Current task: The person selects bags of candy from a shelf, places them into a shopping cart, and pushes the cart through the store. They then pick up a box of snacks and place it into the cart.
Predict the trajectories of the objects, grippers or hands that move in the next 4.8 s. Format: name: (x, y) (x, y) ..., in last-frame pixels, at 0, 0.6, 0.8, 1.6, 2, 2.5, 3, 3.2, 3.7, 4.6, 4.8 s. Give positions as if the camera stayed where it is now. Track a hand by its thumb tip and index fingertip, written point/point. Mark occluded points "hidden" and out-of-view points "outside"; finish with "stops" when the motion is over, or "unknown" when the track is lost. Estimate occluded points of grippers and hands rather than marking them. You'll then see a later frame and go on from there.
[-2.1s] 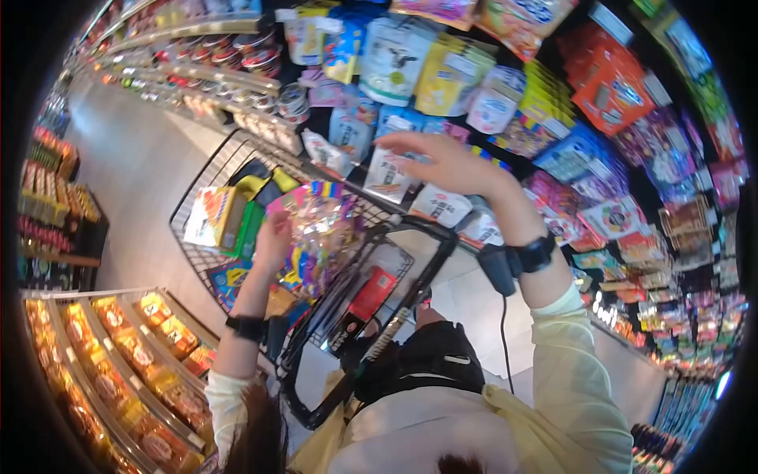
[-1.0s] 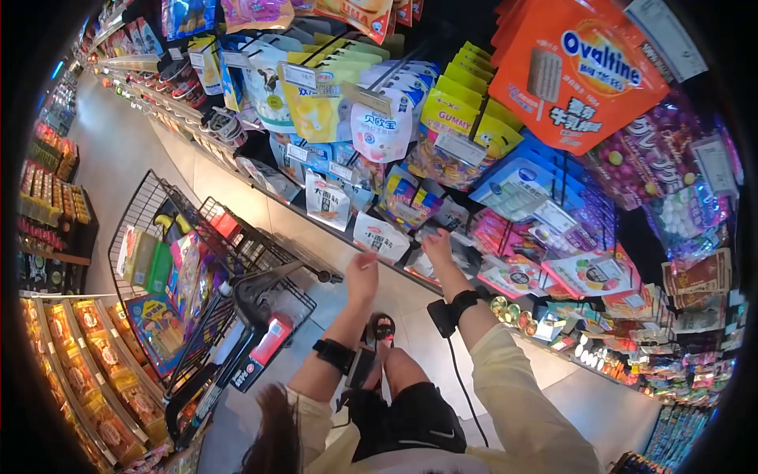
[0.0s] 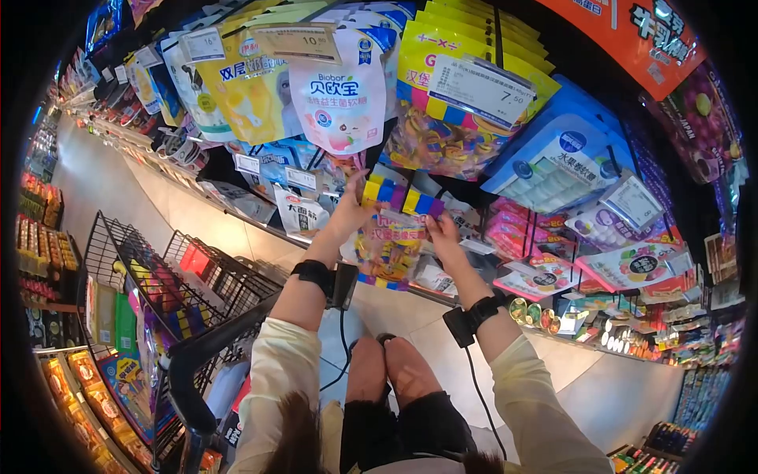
bunch of striped Hanbao gummy bags: (393, 231) (390, 307) (406, 323) (75, 387) (101, 361) (139, 372) (118, 352) (134, 342) (133, 325) (104, 338) (110, 343)
striped Hanbao gummy bag: (151, 337) (151, 337) (151, 337) (151, 337) (151, 337) (151, 337) (151, 337) (151, 337) (155, 346) (126, 348) (65, 333)
left hand: (385, 200)/(377, 182) (364, 271)/(366, 270) (383, 339)/(375, 312) unknown
right hand: (428, 215)/(426, 213) (419, 264)/(421, 268) (441, 256)/(438, 263) unknown

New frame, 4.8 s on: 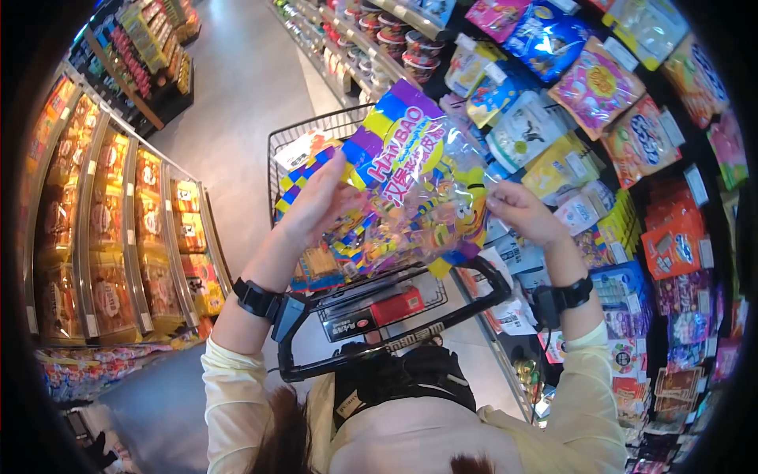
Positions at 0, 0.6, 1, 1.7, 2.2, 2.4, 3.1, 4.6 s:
striped Hanbao gummy bag: (415, 178) (634, 355) (627, 369) (585, 343) (559, 315) (543, 305) (561, 269) hidden
left hand: (344, 154)/(361, 159) (590, 264)/(575, 266) (602, 304)/(599, 309) (561, 309)/(556, 310) (538, 287)/(533, 287) (525, 278)/(522, 281) (546, 244)/(545, 247) (553, 256)/(554, 250)
right hand: (486, 205)/(474, 201) (597, 288)/(596, 275) (624, 311)/(613, 309) (582, 329)/(575, 329) (560, 308)/(555, 308) (540, 298)/(539, 298) (551, 264)/(550, 264) (554, 226)/(551, 214)

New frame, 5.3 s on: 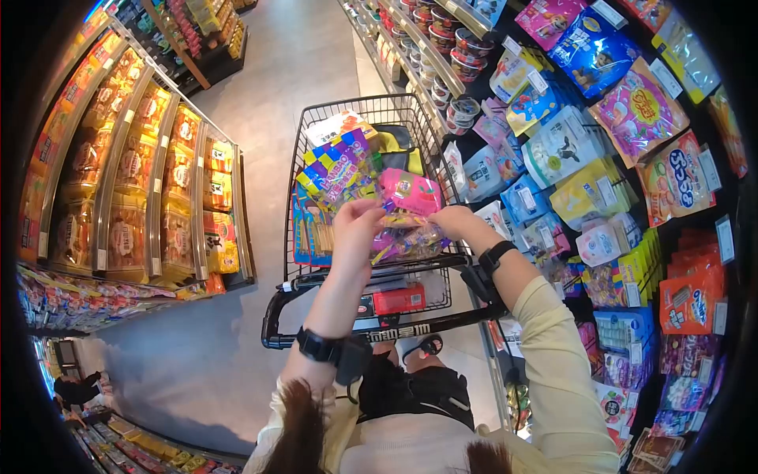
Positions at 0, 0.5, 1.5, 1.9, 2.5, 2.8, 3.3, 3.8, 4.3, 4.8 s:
striped Hanbao gummy bag: (406, 237) (410, 233) (612, 278) (589, 333) (550, 352) (533, 340) (515, 310) (539, 287) (547, 278) (543, 273)
left hand: (379, 209)/(376, 201) (396, 228)/(391, 210) (599, 344)/(635, 288) (611, 346)/(617, 333) (573, 335)/(569, 334) (560, 317)/(557, 319) (533, 294)/(530, 294) (556, 274)/(555, 274) (547, 270)/(544, 267) (534, 289)/(533, 288)
right hand: (443, 229)/(434, 223) (435, 226)/(432, 212) (642, 307)/(640, 303) (639, 330)/(644, 317) (600, 345)/(597, 341) (572, 339)/(570, 336) (546, 312)/(541, 313) (562, 296)/(558, 297) (569, 290)/(567, 289) (557, 285)/(561, 282)

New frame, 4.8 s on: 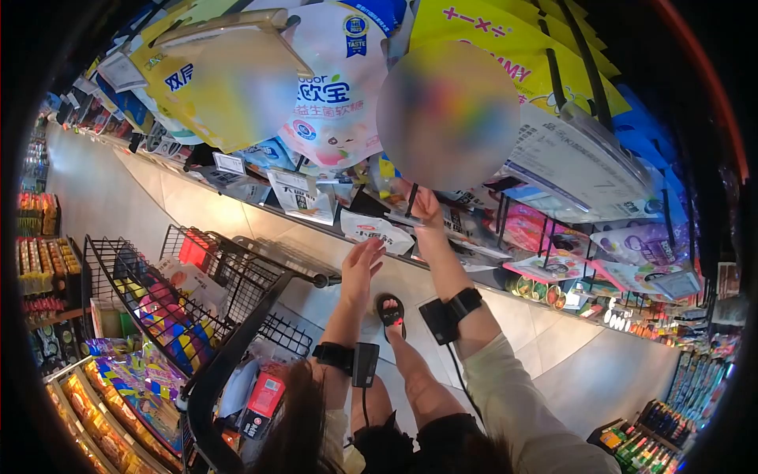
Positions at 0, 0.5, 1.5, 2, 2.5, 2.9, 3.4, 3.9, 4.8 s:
striped Hanbao gummy bag: (171, 357) (171, 357) (171, 357) (174, 371) (164, 384) (87, 403) (244, 405) (395, 356) (403, 218)
right hand: (408, 197)/(414, 181) (429, 180)/(420, 166) (86, 412)/(78, 391) (143, 374)/(140, 365) (153, 380)/(140, 360) unknown

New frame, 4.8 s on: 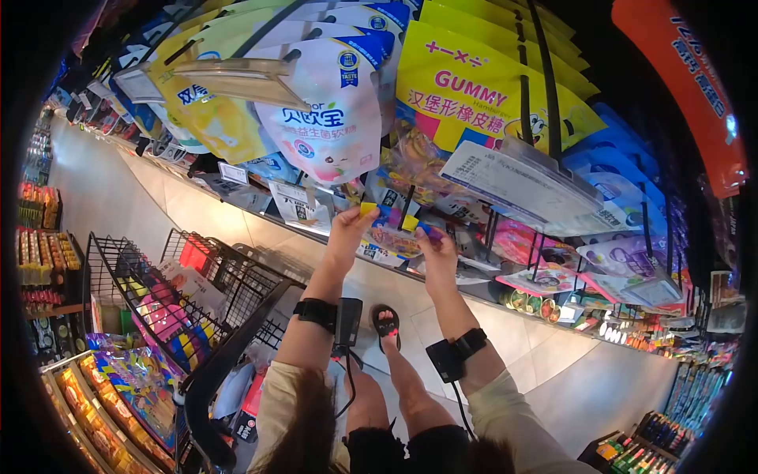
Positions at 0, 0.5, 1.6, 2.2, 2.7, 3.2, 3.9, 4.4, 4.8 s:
striped Hanbao gummy bag: (397, 232) (394, 233) (398, 223) (400, 198) (400, 198) (390, 193) stops
striped Hanbao gummy bag: (184, 360) (184, 360) (184, 360) (184, 360) (184, 360) (184, 360) (184, 360) (198, 364) (123, 386)
left hand: (375, 211)/(379, 209) (369, 221)/(375, 217) (374, 206)/(379, 203) (362, 199)/(367, 184) (365, 199)/(371, 187) (360, 339)/(345, 313) (138, 451)/(132, 443) (164, 451)/(152, 446) (129, 461)/(120, 443)
right hand: (419, 230)/(422, 229) (418, 233)/(422, 228) (426, 221)/(427, 220) (431, 197)/(440, 183) (429, 207)/(440, 196) (375, 315)/(374, 292) (131, 416)/(120, 400) (195, 371)/(188, 356) (119, 450)/(103, 422)

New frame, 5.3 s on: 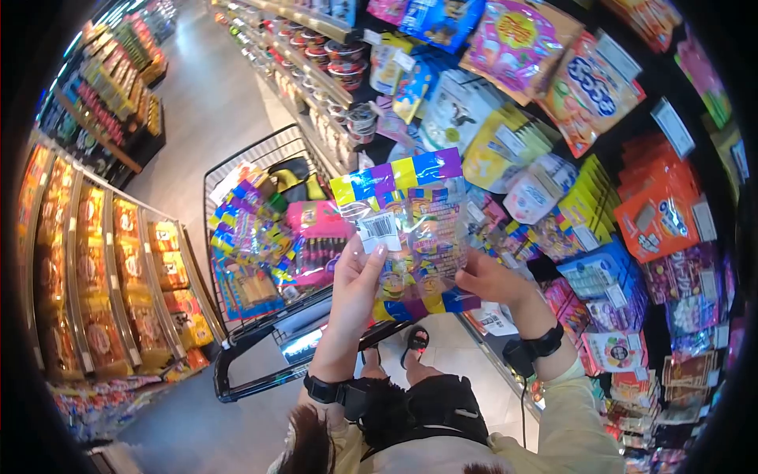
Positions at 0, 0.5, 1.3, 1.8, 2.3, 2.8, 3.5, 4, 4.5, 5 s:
striped Hanbao gummy bag: (409, 237) (488, 228) (508, 249) (509, 311) (492, 303) (494, 272) (506, 259) (508, 258) (510, 252) (512, 253)
left hand: (382, 248)/(385, 230) (507, 270)/(486, 235) (474, 240)/(480, 232) (513, 307)/(513, 280) (493, 291)/(492, 291) (493, 262)/(488, 262) (503, 247)/(506, 245) (509, 246)/(510, 244) (506, 232)/(503, 227) (470, 279)/(470, 281)
right hand: (450, 279)/(434, 247) (512, 278)/(511, 250) (540, 286)/(539, 273) (531, 313)/(528, 303) (510, 301)/(511, 296) (507, 274)/(507, 273) (518, 265)/(518, 263) (521, 264)/(522, 263) (529, 255)/(535, 253) (503, 291)/(503, 290)

